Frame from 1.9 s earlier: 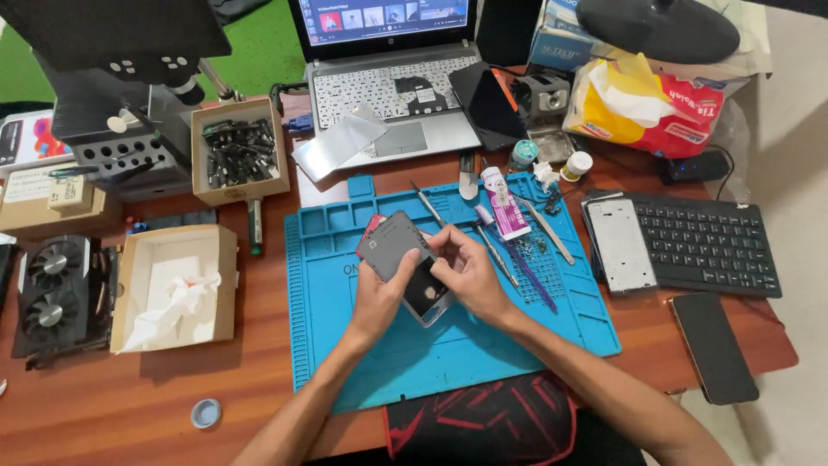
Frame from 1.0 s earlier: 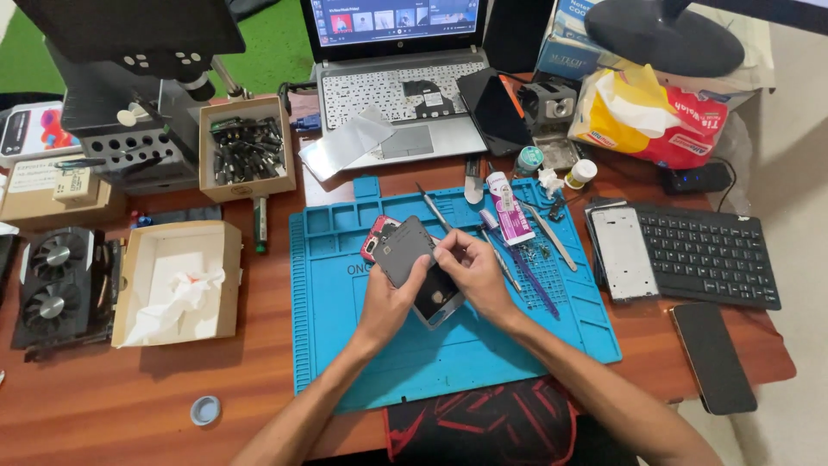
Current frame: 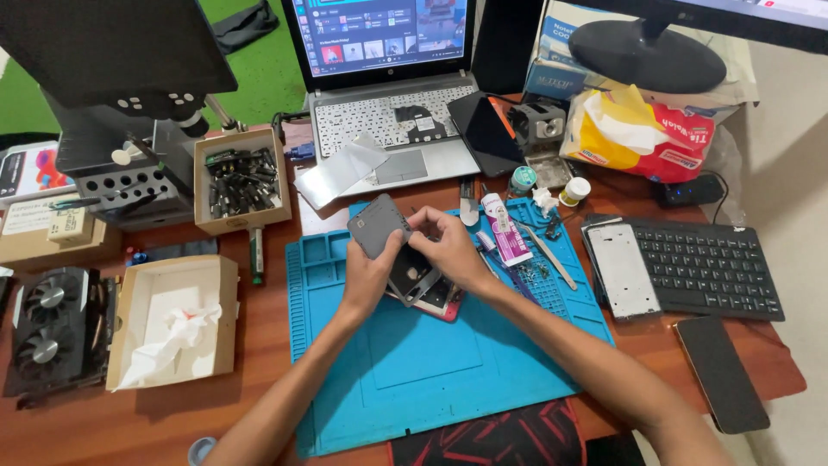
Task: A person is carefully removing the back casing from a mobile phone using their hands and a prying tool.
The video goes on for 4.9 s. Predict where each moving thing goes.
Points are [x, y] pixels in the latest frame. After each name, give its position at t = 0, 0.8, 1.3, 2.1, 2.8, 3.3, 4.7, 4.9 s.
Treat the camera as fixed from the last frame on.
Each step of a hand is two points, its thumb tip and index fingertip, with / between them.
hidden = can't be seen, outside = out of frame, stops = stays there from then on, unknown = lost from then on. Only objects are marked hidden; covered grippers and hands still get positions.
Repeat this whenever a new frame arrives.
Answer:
left hand: [400, 224]/[400, 238] [405, 237]/[409, 238] [405, 237]/[411, 237] [410, 229]/[404, 249] [407, 246]/[416, 243] [407, 243]/[417, 242] [401, 225]/[398, 252] [399, 223]/[394, 249]
right hand: [402, 235]/[401, 228] [409, 240]/[410, 241] [414, 244]/[409, 239] [405, 232]/[404, 239] [417, 243]/[411, 243] [417, 243]/[411, 243] [402, 227]/[401, 235] [405, 237]/[400, 235]

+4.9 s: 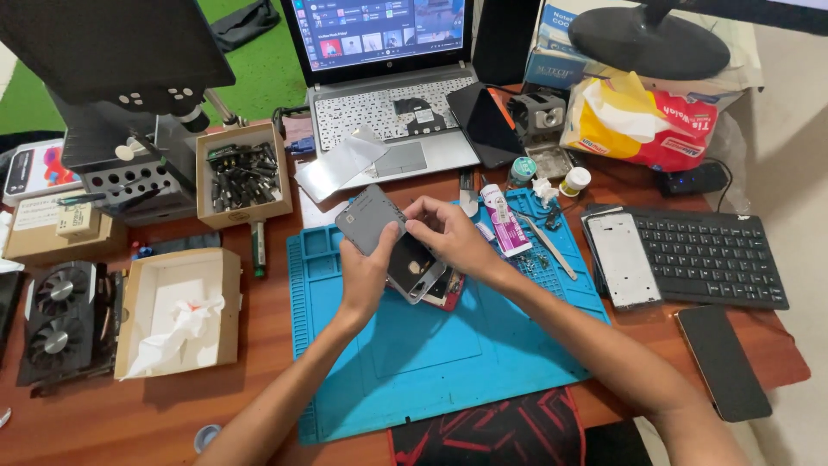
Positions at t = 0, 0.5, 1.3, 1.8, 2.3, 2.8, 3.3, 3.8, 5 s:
gray phone casing with black patch: [391, 243] [398, 249] [396, 247] [401, 254] [402, 256] [409, 262] [410, 267] [398, 256] [408, 257]
left hand: [395, 212]/[391, 238] [402, 224]/[407, 233] [400, 220]/[407, 235] [409, 221]/[404, 229] [413, 222]/[401, 226] [405, 236]/[416, 224] [410, 241]/[421, 229] [397, 214]/[405, 219] [397, 236]/[410, 227]
right hand: [403, 226]/[398, 225] [404, 224]/[408, 230] [404, 223]/[407, 231] [419, 226]/[422, 244] [424, 212]/[430, 220] [419, 247]/[428, 242] [422, 252]/[433, 247] [428, 213]/[434, 233] [414, 234]/[411, 227]

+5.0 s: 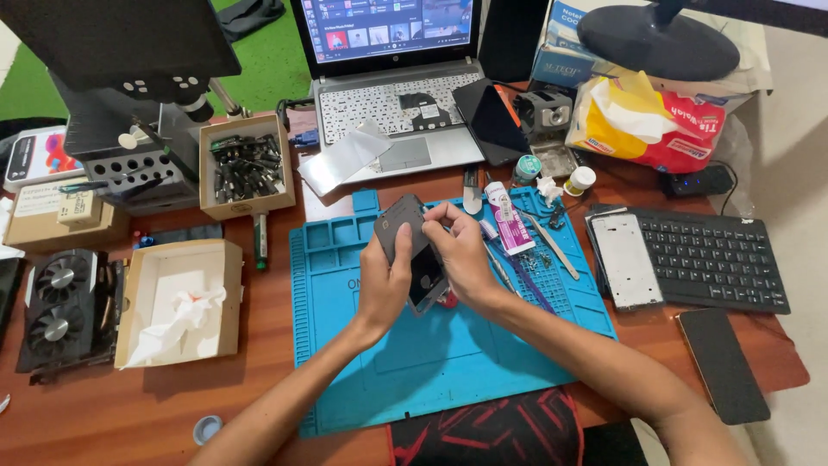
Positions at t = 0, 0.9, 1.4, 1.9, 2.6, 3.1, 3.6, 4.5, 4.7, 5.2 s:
left hand: [401, 232]/[414, 223] [388, 227]/[404, 218] [392, 220]/[407, 211] [390, 222]/[408, 218] [387, 215]/[404, 204] [392, 213]/[410, 227] [385, 205]/[402, 224] [398, 206]/[407, 227] stops
right hand: [419, 230]/[416, 223] [409, 217]/[409, 220] [416, 227]/[415, 217] [417, 221]/[415, 217] [418, 226]/[413, 213] [419, 218]/[416, 213] [418, 227]/[414, 211] [422, 225]/[421, 216] [418, 232]/[418, 212] [413, 208]/[413, 212]

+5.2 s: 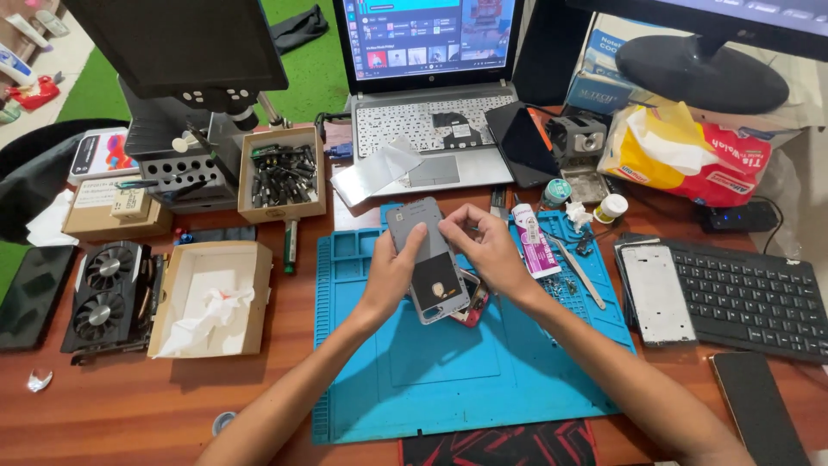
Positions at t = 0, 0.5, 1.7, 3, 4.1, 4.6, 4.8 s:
left hand: [426, 218]/[435, 238] [426, 214]/[434, 233] [441, 240]/[447, 257] [425, 220]/[433, 232] [425, 233]/[439, 244] [418, 231]/[431, 237] [418, 227]/[432, 233]
right hand: [441, 225]/[440, 228] [440, 237]/[438, 223] [453, 256]/[461, 257] [450, 230]/[446, 233] [453, 243]/[447, 237] [440, 227]/[438, 232] [439, 230]/[438, 227]

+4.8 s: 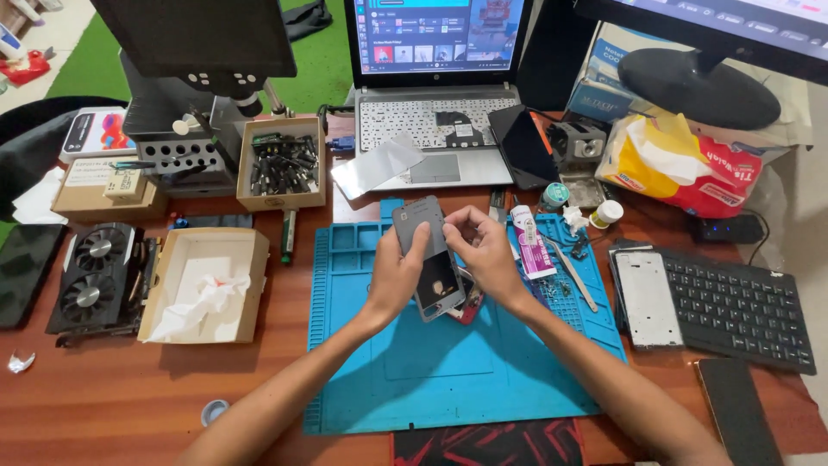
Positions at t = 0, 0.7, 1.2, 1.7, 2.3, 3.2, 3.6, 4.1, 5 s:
gray phone casing with black patch: [430, 258] [433, 260] [431, 259] [432, 259] [434, 257] [434, 261] [435, 261] [480, 266] [489, 282]
left hand: [424, 222]/[436, 229] [430, 229]/[442, 237] [426, 227]/[437, 230] [425, 231]/[436, 227] [425, 228]/[437, 226] [422, 232]/[436, 235] [432, 225]/[444, 238] [483, 234]/[487, 254] [487, 250]/[492, 269]
right hand: [443, 227]/[442, 224] [447, 229]/[446, 227] [446, 236]/[445, 227] [447, 231]/[446, 227] [449, 235]/[447, 224] [440, 223]/[436, 230] [449, 235]/[447, 229] [496, 238]/[494, 239] [496, 257]/[498, 252]

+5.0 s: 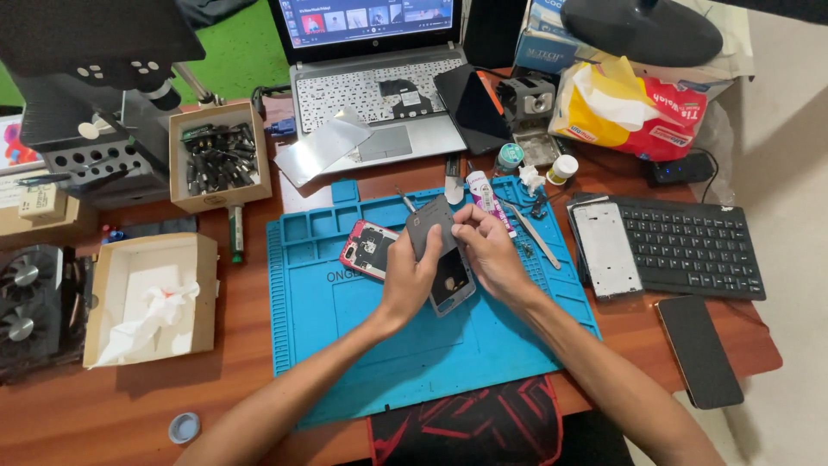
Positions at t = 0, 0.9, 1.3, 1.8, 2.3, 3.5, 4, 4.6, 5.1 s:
gray phone casing with black patch: [441, 255] [436, 241] [432, 230] [436, 236] stops
left hand: [434, 222]/[443, 241] [427, 208]/[439, 221] [427, 196]/[436, 212] [432, 202]/[439, 220] [432, 201]/[440, 222] [433, 203]/[440, 223] [428, 198]/[435, 219] [432, 194]/[437, 221] [432, 201]/[438, 224]
right hand: [445, 228]/[447, 222] [440, 222]/[438, 211] [441, 217]/[437, 200] [438, 214]/[439, 206] [447, 227]/[446, 212] [442, 230]/[441, 215] [440, 217]/[439, 206] stops

